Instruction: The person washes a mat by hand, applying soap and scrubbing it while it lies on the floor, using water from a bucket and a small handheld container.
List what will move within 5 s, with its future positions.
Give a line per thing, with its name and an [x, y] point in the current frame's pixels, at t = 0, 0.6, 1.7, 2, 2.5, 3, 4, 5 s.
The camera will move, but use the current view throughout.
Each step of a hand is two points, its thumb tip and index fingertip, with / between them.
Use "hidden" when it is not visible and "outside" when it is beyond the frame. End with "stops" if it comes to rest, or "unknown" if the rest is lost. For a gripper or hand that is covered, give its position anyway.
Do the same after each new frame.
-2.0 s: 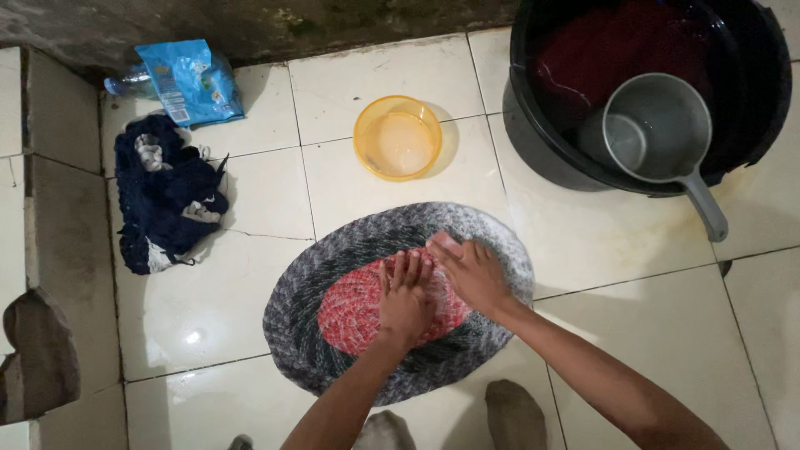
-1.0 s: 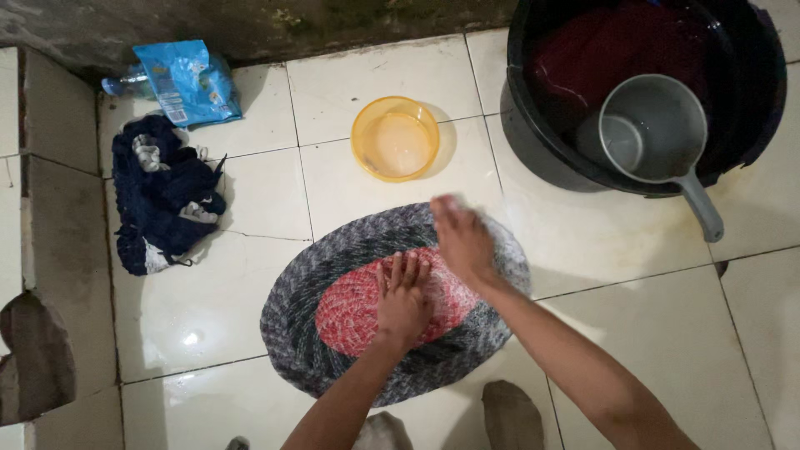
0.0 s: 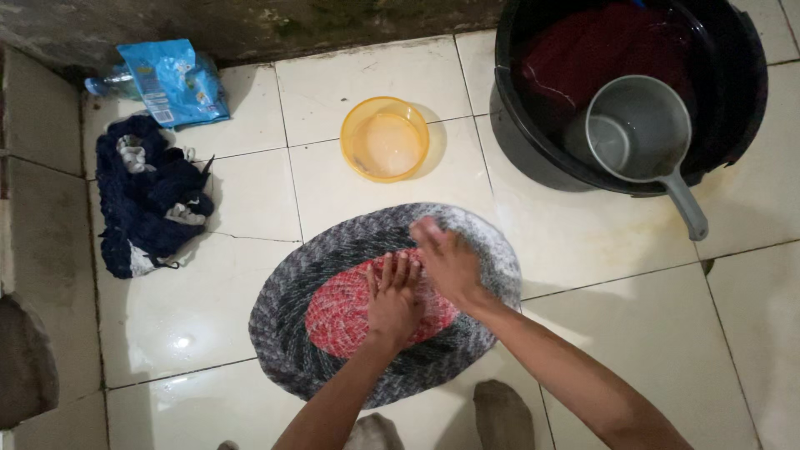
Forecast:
small pink scrub brush: [429, 234] [426, 222] [440, 235] [444, 230] [459, 220] [454, 236] [449, 272] [462, 252]
right hand: [423, 243]/[426, 232] [426, 229]/[411, 212] [437, 242]/[438, 230] [437, 243]/[432, 214] [448, 232]/[449, 205] [451, 247]/[449, 232] [436, 289]/[432, 259] [453, 271]/[455, 239]

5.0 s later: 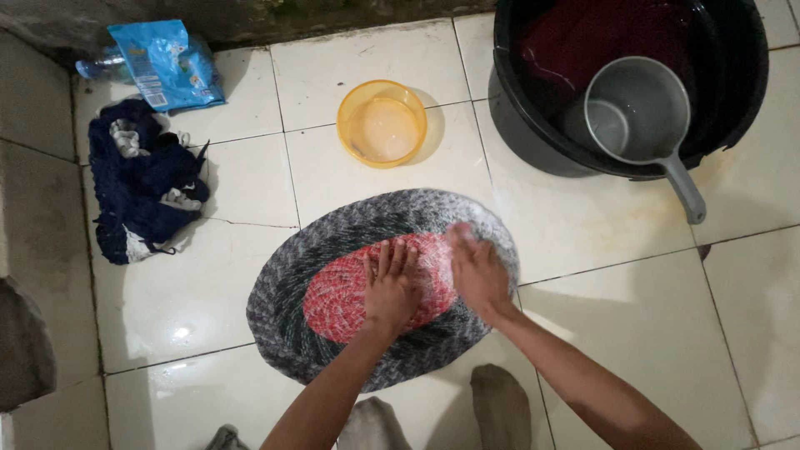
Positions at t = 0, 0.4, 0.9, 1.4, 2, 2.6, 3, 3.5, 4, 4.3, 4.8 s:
oval braided gray mat with red center: [381, 289] [383, 289] [383, 289] [382, 290] [380, 289] [382, 287] [384, 278] [384, 274] stops
small pink scrub brush: [462, 239] [477, 245] [457, 270] [452, 279] [460, 274] [459, 285] [469, 264] [456, 292] [458, 288] [488, 247] [471, 281]
left hand: [417, 287]/[411, 247] [419, 288]/[413, 247] [419, 288]/[412, 247] [420, 290]/[410, 249] [418, 290]/[409, 249] [424, 312]/[410, 271] [416, 299]/[413, 272] [426, 306]/[412, 265] stops
right hand: [454, 257]/[456, 226] [472, 255]/[469, 232] [450, 288]/[439, 266] [437, 299]/[434, 272] [462, 292]/[461, 262] [453, 303]/[450, 273] [465, 282]/[457, 259] [446, 313]/[438, 286] [453, 307]/[448, 283] [477, 267]/[477, 239] [462, 303]/[456, 278]

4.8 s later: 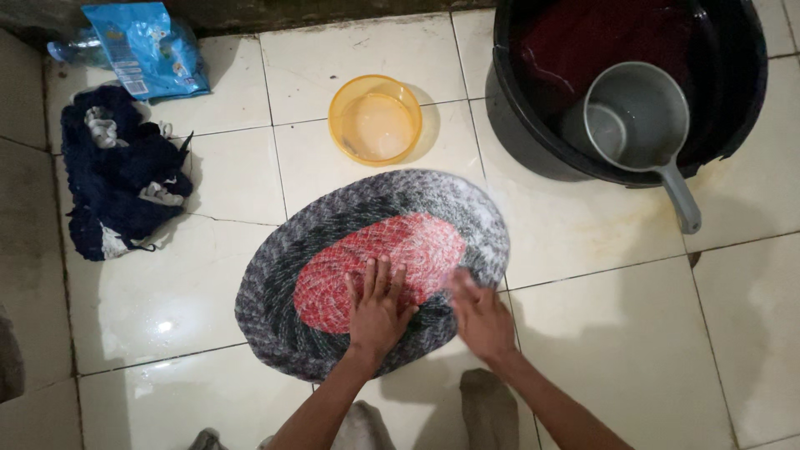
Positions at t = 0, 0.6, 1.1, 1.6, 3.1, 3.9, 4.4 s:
small pink scrub brush: [462, 284] [455, 299] [464, 299] [477, 282] [483, 241] [468, 280] [459, 292]
left hand: [415, 307]/[400, 265] [415, 307]/[400, 265] [416, 310]/[402, 266] [422, 325]/[401, 267] [422, 300]/[396, 253] [396, 358]/[397, 335] [396, 354]/[393, 344]
right hand: [453, 306]/[447, 280] [446, 321]/[442, 292] [459, 319]/[455, 291] [470, 302]/[473, 271] [474, 258]/[475, 228] [457, 299]/[451, 272] [450, 318]/[443, 292]

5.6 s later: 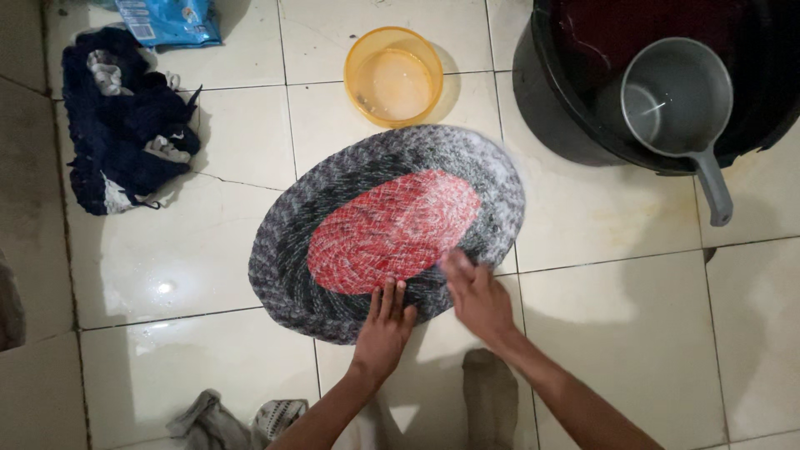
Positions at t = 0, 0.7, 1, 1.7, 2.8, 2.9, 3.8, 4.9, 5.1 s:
oval braided gray mat with red center: [388, 234] [387, 232] [388, 231] [389, 232] [388, 236] [389, 235] [390, 236] [390, 255] [390, 253]
small pink scrub brush: [458, 265] [459, 257] [470, 236] [467, 228] [456, 224] [460, 211] [450, 235] [457, 243] [461, 234]
left hand: [401, 327]/[404, 309] [402, 327]/[409, 302] [403, 322]/[405, 305] [403, 319]/[404, 307] [405, 319]/[401, 302] [405, 317]/[402, 300] [404, 318]/[401, 298] [414, 358]/[404, 317] [411, 298]/[409, 263]
right hand: [449, 287]/[443, 259] [451, 278]/[449, 249] [461, 253]/[463, 220] [459, 245]/[458, 216] [447, 242]/[438, 218] [450, 233]/[442, 208] [440, 254]/[431, 227] [450, 265]/[442, 237] [451, 254]/[446, 227]

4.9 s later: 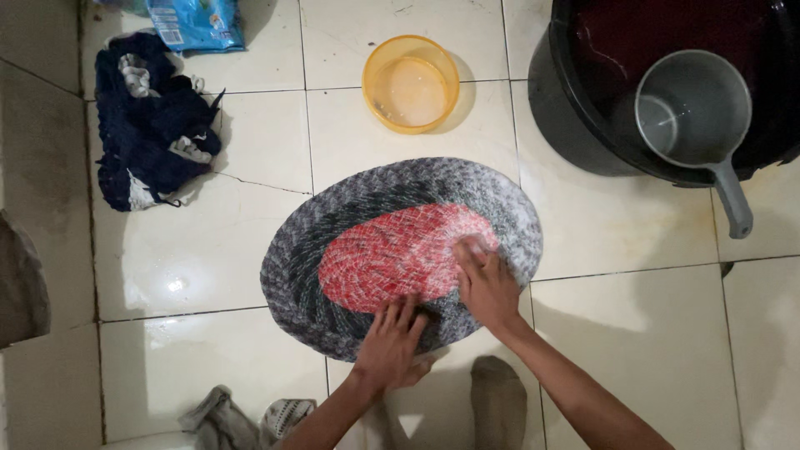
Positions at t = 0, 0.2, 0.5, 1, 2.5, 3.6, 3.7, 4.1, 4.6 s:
small pink scrub brush: [470, 251] [474, 242] [454, 273] [478, 223] [447, 259] [465, 210] [460, 224] [457, 218] [445, 245]
left hand: [422, 364]/[413, 323] [422, 304]/[421, 269] [409, 301]/[418, 268] stops
right hand: [461, 273]/[455, 245] [464, 262]/[459, 236] [446, 295]/[437, 272] [465, 237]/[465, 214] [439, 280]/[435, 250] [455, 224]/[452, 198] [449, 241]/[447, 216] [446, 237]/[440, 211] [435, 264]/[428, 238]

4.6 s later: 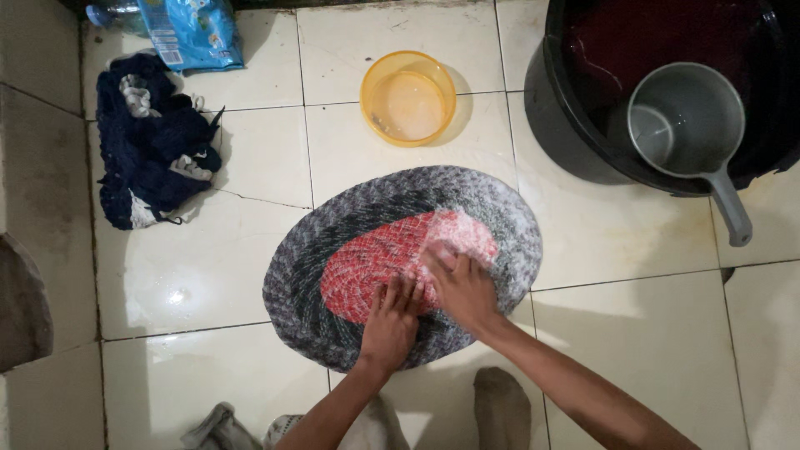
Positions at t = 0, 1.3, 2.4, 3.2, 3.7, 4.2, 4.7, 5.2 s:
oval braided gray mat with red center: [404, 269] [403, 268] [403, 280] [410, 291] [409, 291] [408, 289] [409, 292] [415, 297]
small pink scrub brush: [442, 256] [435, 247] [458, 265] [443, 223] [443, 224] [430, 241] [430, 242] [435, 239]
left hand: [412, 317]/[418, 284] [412, 316]/[418, 281] [407, 304]/[400, 285] [402, 281]/[395, 250] [403, 281]/[395, 250] [401, 280]/[395, 247] [407, 276]/[394, 246] [404, 257]/[397, 219]
right hand: [433, 275]/[425, 250] [433, 262]/[422, 236] [448, 289]/[445, 257] [437, 239]/[424, 215] [437, 242]/[429, 218] [426, 258]/[416, 233] [423, 264]/[417, 234] [429, 258]/[422, 231]

